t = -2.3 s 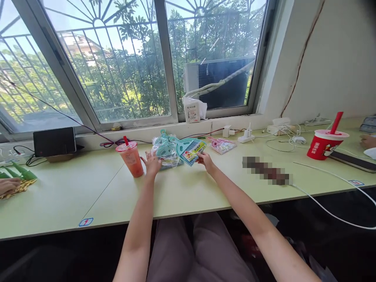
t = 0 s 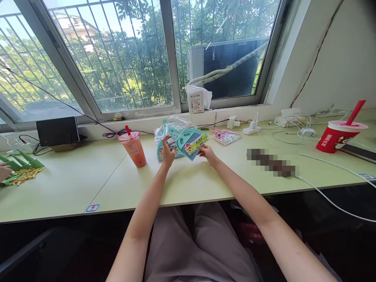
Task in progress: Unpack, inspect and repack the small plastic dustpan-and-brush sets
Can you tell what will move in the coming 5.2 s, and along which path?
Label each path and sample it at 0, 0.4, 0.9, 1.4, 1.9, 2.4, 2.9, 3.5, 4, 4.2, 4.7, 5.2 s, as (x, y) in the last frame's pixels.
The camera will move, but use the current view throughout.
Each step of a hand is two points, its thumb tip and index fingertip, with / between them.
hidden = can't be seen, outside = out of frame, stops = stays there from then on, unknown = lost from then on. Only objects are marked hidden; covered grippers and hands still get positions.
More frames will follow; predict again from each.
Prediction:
clear plastic bag: (175, 132) (176, 133) (177, 132) (175, 134) (175, 133) (169, 139) (168, 138) (165, 143) (175, 137) (181, 135) (182, 134) (190, 128)
left hand: (176, 149)/(170, 136) (174, 152)/(172, 135) (171, 153)/(165, 152) (171, 150)/(164, 152) (171, 150)/(164, 151) (168, 149)/(162, 152) (167, 147)/(161, 151) (174, 143)/(171, 134) (180, 146)/(180, 143) (182, 147)/(179, 142) (188, 150)/(182, 147) (192, 156)/(184, 145)
right hand: (196, 145)/(197, 147) (198, 145)/(199, 147) (198, 145)/(199, 147) (198, 145)/(199, 147) (199, 145)/(199, 147) (200, 144)/(201, 146) (200, 143)/(200, 145) (197, 144)/(198, 146) (193, 148)/(194, 149) (196, 145)/(197, 147) (195, 145)/(197, 145) (204, 139)/(206, 140)

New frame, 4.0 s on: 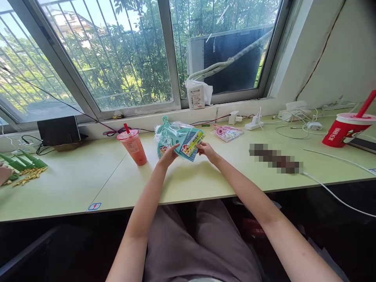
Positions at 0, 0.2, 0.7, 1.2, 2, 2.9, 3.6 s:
teal dustpan-and-brush set with label: (188, 143) (192, 139) (191, 138) (196, 140) (200, 139) (199, 140) (194, 137)
clear plastic bag: (175, 134) (180, 132) (182, 131) (190, 124) (194, 125) (194, 127) (186, 129)
left hand: (180, 144)/(180, 140) (182, 145)/(179, 139) (188, 148)/(183, 144) (192, 153)/(185, 142) (197, 149)/(194, 140) (197, 152)/(194, 147) (192, 148)/(194, 143)
right hand: (193, 145)/(195, 146) (196, 142)/(198, 144) (196, 142)/(198, 142) (205, 136)/(207, 137) (209, 133)/(210, 134) (206, 135)/(208, 134) (199, 140)/(202, 137)

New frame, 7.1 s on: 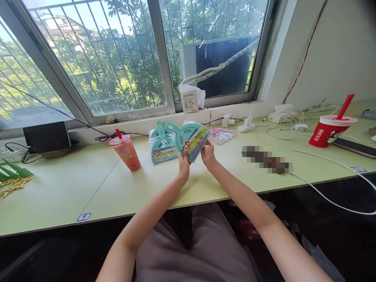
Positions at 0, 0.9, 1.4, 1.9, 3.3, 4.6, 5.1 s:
teal dustpan-and-brush set with label: (191, 140) (194, 139) (169, 143) (174, 148) (180, 144) (194, 135) (223, 135)
clear plastic bag: (190, 138) (194, 138) (169, 142) (174, 148) (180, 143) (194, 135) (223, 135)
left hand: (186, 149)/(185, 147) (190, 148)/(190, 148) (167, 150)/(166, 146) (172, 154)/(170, 153) (173, 149)/(172, 150) (175, 148)/(175, 146) (156, 155)/(151, 152)
right hand: (199, 142)/(201, 137) (199, 143)/(202, 138) (194, 144)/(192, 141) (194, 142)/(193, 143) (197, 139)/(194, 141) (201, 143)/(202, 145) (229, 136)/(229, 137)

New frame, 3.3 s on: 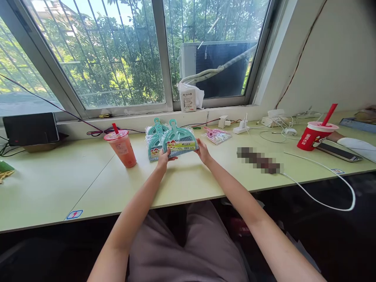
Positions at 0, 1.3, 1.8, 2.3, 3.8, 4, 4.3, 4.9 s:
teal dustpan-and-brush set with label: (179, 141) (193, 134) (220, 135) (218, 135) stops
clear plastic bag: (179, 140) (193, 134) (220, 135) (218, 135) stops
small teal dustpan: (156, 144) (156, 144) (156, 144) (156, 144) (173, 151) (169, 145) (167, 143) (176, 140)
small teal brush: (156, 143) (156, 143) (156, 143) (156, 143) (172, 150) (169, 144) (165, 141) (174, 138)
colorful paper label: (156, 154) (156, 154) (156, 154) (156, 154) (175, 158) (170, 154) (169, 149) (182, 145)
clear plastic bag: (156, 143) (156, 143) (156, 143) (156, 143) (172, 151) (168, 145) (164, 140) (172, 137)
left hand: (172, 146)/(170, 147) (174, 145)/(173, 144) (154, 152)/(149, 148) (156, 155)/(149, 152) (167, 149)/(163, 149) (164, 146)/(162, 146) (157, 145)/(153, 145) (169, 146)/(164, 142)
right hand: (197, 138)/(193, 139) (200, 141)/(201, 143) (227, 137)/(226, 138) (228, 136)/(229, 138) (207, 141)/(202, 132) (179, 155)/(177, 155) (178, 153)/(177, 157) (187, 145)/(189, 145)

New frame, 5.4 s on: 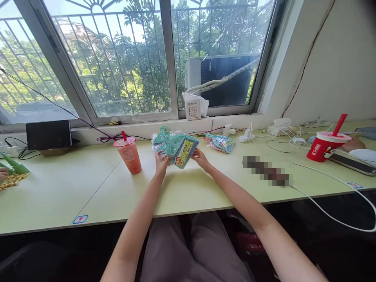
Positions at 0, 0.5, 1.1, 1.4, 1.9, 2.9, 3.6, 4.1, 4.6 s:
small teal dustpan: (182, 149) (184, 149) (192, 148) (203, 140) (200, 142) (180, 148) (187, 156) (160, 145) (180, 150)
small teal brush: (180, 147) (183, 148) (190, 147) (202, 138) (198, 140) (180, 150) (191, 157) (209, 144) (193, 157)
colorful paper label: (185, 153) (190, 155) (198, 152) (207, 146) (204, 147) (209, 178) stops
clear plastic bag: (175, 146) (174, 146) (167, 149) (170, 149) (161, 147) stops
left hand: (174, 155)/(164, 151) (176, 155)/(167, 154) (157, 152)/(158, 150) (160, 151)/(163, 154) (156, 152)/(149, 149) (169, 151)/(170, 154) (182, 155)/(180, 156) (147, 152)/(153, 153) (170, 152)/(171, 152)
right hand: (189, 154)/(191, 150) (190, 155)/(193, 149) (200, 151)/(201, 147) (208, 146)/(211, 143) (205, 147)/(208, 143) (203, 145)/(202, 143) (190, 153)/(193, 152) (211, 138)/(212, 139) (192, 150)/(196, 151)

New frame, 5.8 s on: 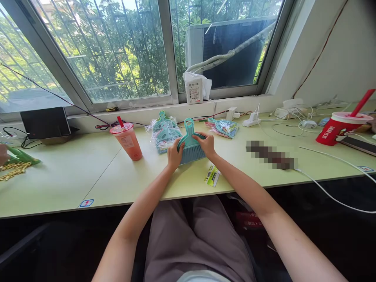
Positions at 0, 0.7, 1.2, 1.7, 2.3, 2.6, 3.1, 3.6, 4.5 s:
small teal dustpan: (190, 146) (186, 139) (185, 141) (187, 140) (184, 138) (178, 134) (182, 135) (192, 130) (187, 136)
small teal brush: (190, 146) (186, 139) (185, 141) (185, 135) (183, 136) (177, 132) (181, 133) (191, 128) (185, 136)
colorful paper label: (213, 175) (213, 175) (215, 168) (187, 150) (184, 148) (182, 140) (186, 141) (195, 134) (193, 138)
left hand: (184, 142)/(185, 139) (178, 139)/(176, 144) (177, 141)/(176, 145) (177, 138)/(178, 143) (181, 141)/(179, 139) (173, 138)/(170, 136) (179, 140)/(174, 136) (173, 141)/(171, 135) (172, 146)/(168, 135)
right hand: (192, 135)/(193, 134) (214, 154)/(214, 152) (212, 156)/(213, 156) (182, 143)/(179, 144) (189, 137)/(188, 134) (191, 137)/(193, 135) (188, 141)/(189, 141) (197, 135)/(198, 136) (194, 138)/(195, 137)

